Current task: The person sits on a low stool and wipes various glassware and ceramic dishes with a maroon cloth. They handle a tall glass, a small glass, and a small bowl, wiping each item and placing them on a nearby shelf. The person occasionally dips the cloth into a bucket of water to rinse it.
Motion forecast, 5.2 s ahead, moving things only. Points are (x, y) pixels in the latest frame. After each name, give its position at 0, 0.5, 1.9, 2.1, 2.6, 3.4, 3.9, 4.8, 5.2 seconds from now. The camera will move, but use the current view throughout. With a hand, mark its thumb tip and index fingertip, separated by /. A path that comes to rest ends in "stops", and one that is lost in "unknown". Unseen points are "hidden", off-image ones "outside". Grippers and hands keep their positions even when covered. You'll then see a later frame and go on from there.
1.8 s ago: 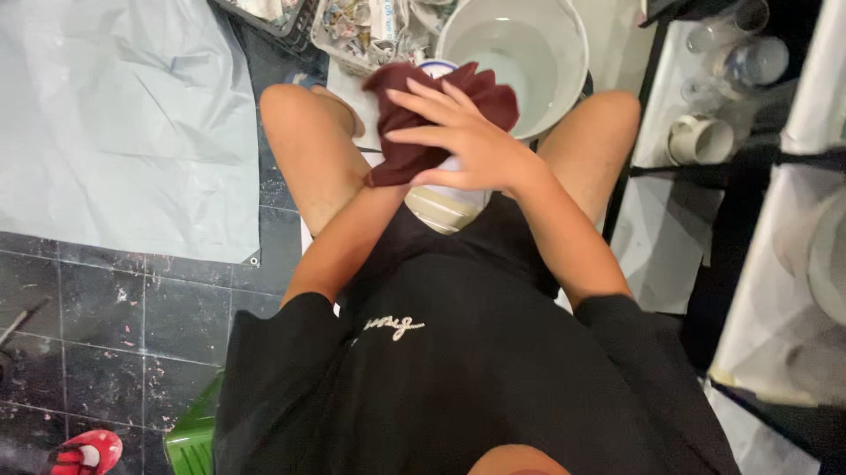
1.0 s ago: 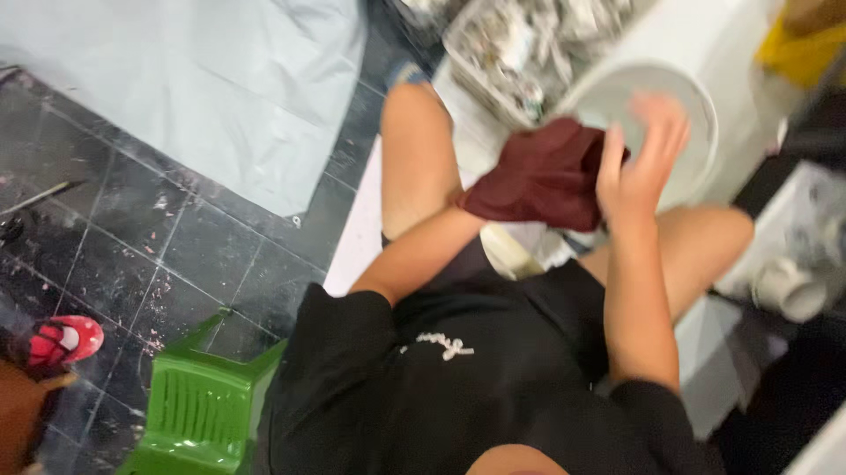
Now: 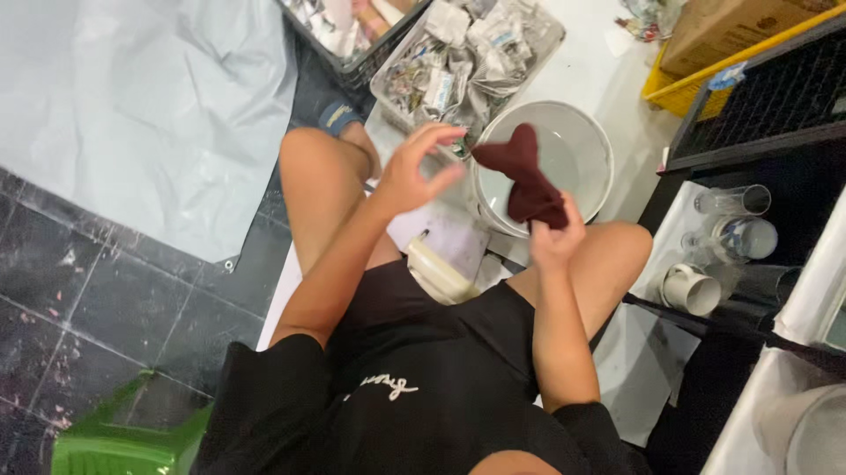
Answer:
maroon cloth: (525, 178) (481, 194) (455, 150) (431, 135) (432, 134) (434, 134) (460, 173) (475, 159) (462, 161)
small white plate with blue pattern: hidden hidden (459, 157) (433, 136) (437, 134) (439, 136) (460, 177) hidden hidden
left hand: (459, 183)/(461, 143) (470, 182)/(476, 164) (427, 132)/(438, 133) (402, 121)/(419, 120) (401, 118)/(417, 121) (406, 119)/(421, 119) (444, 143)/(452, 149) (461, 162)/(463, 133) (450, 137)/(448, 131)
right hand: (539, 210)/(549, 188) (503, 207)/(516, 181) (561, 221)/(524, 192) outside/(588, 459) outside (564, 366)/(461, 396) (483, 160)/(469, 152) (512, 143)/(505, 125) (490, 155)/(475, 155)

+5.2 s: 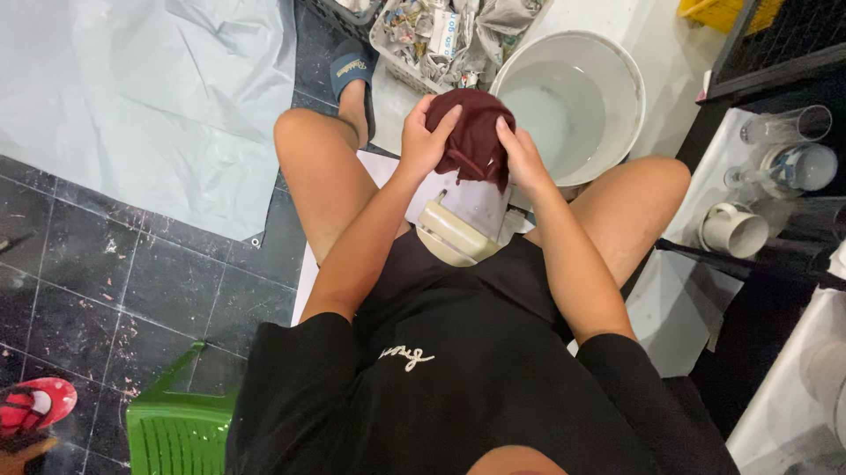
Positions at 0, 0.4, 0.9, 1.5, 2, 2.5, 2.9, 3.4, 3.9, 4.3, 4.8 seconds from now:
maroon cloth: (469, 135) (486, 134) (521, 138) (516, 144) (508, 136) (505, 144) (477, 141) (447, 131) (460, 137) (455, 134) (443, 132)
small white plate with blue pattern: hidden (486, 136) hidden hidden hidden hidden hidden hidden hidden hidden (442, 137)
left hand: (455, 110)/(452, 104) (468, 126)/(468, 114) (480, 137)/(469, 116) (493, 144)/(500, 124) (488, 136)/(488, 105) (484, 138)/(487, 137) (434, 118)/(452, 121) (400, 111)/(417, 106) (448, 137)/(445, 117) (430, 120)/(433, 114) (402, 109)/(425, 103)
right hand: (499, 125)/(482, 126) (496, 133)/(496, 112) (534, 133)/(539, 116) (529, 142)/(538, 119) (510, 151)/(512, 134) (527, 133)/(528, 129) (509, 134)/(496, 124) (462, 155)/(462, 141) (465, 145)/(473, 129) (467, 143)/(467, 120) (485, 143)/(480, 120)

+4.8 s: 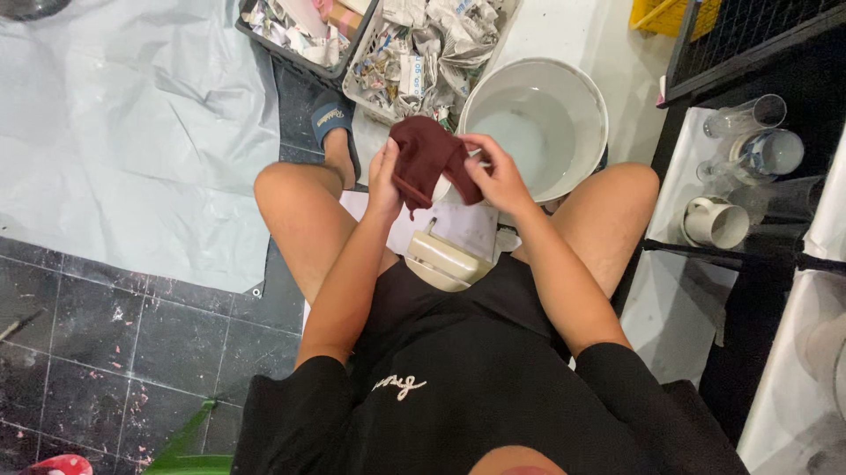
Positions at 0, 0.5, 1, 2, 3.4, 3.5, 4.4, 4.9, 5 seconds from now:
maroon cloth: (430, 160) (435, 161) (452, 166) (440, 164) (435, 166) (436, 163) (455, 159) (453, 156) (447, 157)
small white plate with blue pattern: (430, 164) hidden hidden (441, 172) (437, 170) (437, 167) (457, 167) (454, 163) (450, 164)
left hand: (388, 142)/(410, 134) (418, 151)/(411, 142) (427, 163)/(433, 151) (398, 151)/(416, 148) (397, 158)/(419, 155) (394, 160)/(416, 155) (437, 175)/(435, 148) stops
right hand: (470, 165)/(465, 144) (447, 185)/(451, 147) (477, 163)/(464, 141) (473, 154)/(455, 158) (470, 171)/(457, 184) (470, 170)/(458, 178) (500, 156)/(478, 146) (501, 146)/(476, 137) (493, 146)/(468, 140)

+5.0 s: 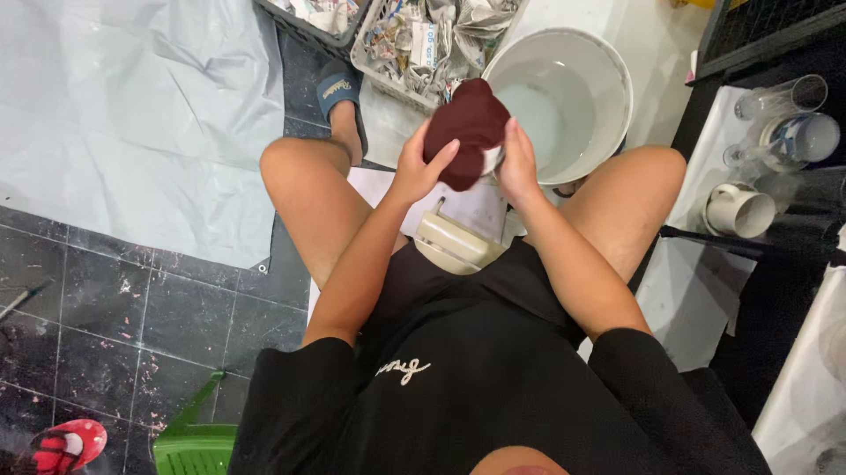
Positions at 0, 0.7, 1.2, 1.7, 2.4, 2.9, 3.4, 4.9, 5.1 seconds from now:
small white plate with blue pattern: (468, 140) (445, 137) (469, 133) (469, 147) (475, 132) (477, 132) (471, 138) (467, 145) (455, 141)
left hand: (454, 146)/(452, 122) (433, 130)/(428, 109) (441, 122)/(445, 115) (445, 133)/(453, 118) (433, 113)/(451, 122) (438, 130)/(451, 118) (453, 134)/(454, 126) (429, 116)/(449, 124) (416, 107)/(442, 106)
right hand: (515, 121)/(487, 114) (519, 126)/(502, 123) (479, 147)/(497, 133) (492, 155)/(480, 138) (516, 118)/(492, 121) (509, 127)/(493, 117) (490, 133)/(487, 120) (498, 124)/(480, 121) (481, 145)/(471, 118)

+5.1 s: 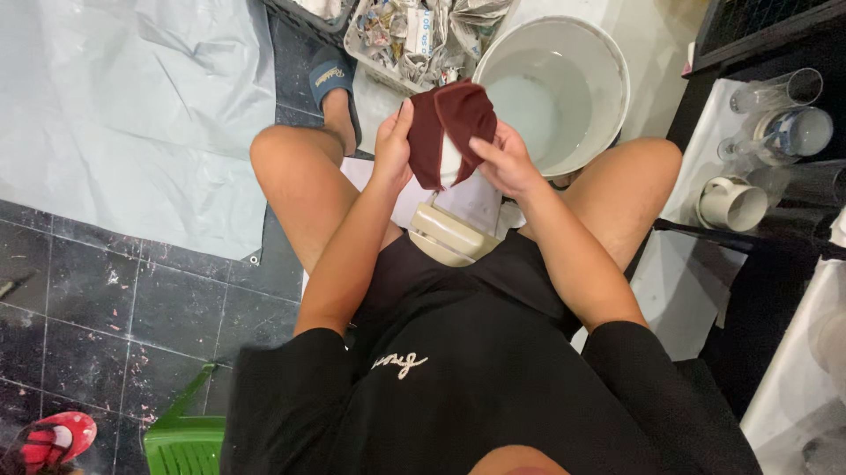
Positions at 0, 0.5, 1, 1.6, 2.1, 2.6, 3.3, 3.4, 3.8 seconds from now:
maroon cloth: (449, 131) (465, 130) (468, 142) (466, 133) (466, 146) (447, 117) (464, 128) (462, 133) (462, 138)
small white plate with blue pattern: (449, 136) (464, 139) (466, 147) (465, 137) (467, 149) (447, 118) (461, 132) stops
left hand: (409, 102)/(436, 101) (456, 142)/(455, 119) (446, 124)/(459, 126) (433, 117)/(446, 127) (437, 123)/(450, 137) (403, 106)/(423, 102) (432, 134)/(439, 122) (440, 139)/(442, 125) (440, 132)/(445, 132)
right hand: (476, 140)/(465, 112) (469, 148)/(475, 123) (483, 126)/(483, 113) (501, 119)/(487, 111) (498, 116)/(478, 120) (480, 134)/(465, 120) (474, 145)/(480, 120) (468, 145)/(475, 124) (486, 124)/(479, 133)

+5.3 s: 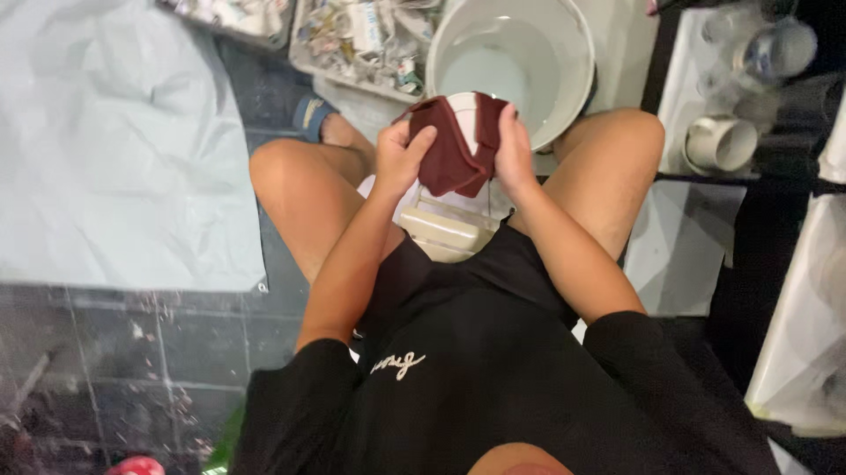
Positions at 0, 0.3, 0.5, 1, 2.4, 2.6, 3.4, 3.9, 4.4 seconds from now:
maroon cloth: (453, 146) (473, 143) (477, 139) (550, 173) (543, 215) (536, 214) (663, 349) (615, 333) (558, 154)
small white plate with blue pattern: (457, 135) (484, 130) (503, 148) (581, 179) outside outside outside outside hidden
small white bowl: hidden hidden hidden outside outside outside outside outside (631, 258)
left hand: (432, 132)/(439, 133) (446, 119)/(454, 125) (454, 117)/(470, 124) (525, 136)/(529, 141) (551, 180)/(561, 191) (553, 175)/(554, 193) (655, 344)/(663, 335) (631, 331)/(624, 327) (570, 117)/(594, 109)
right hand: (511, 107)/(482, 112) (535, 112)/(506, 110) (562, 134)/(547, 120) (624, 211)/(676, 209) unknown

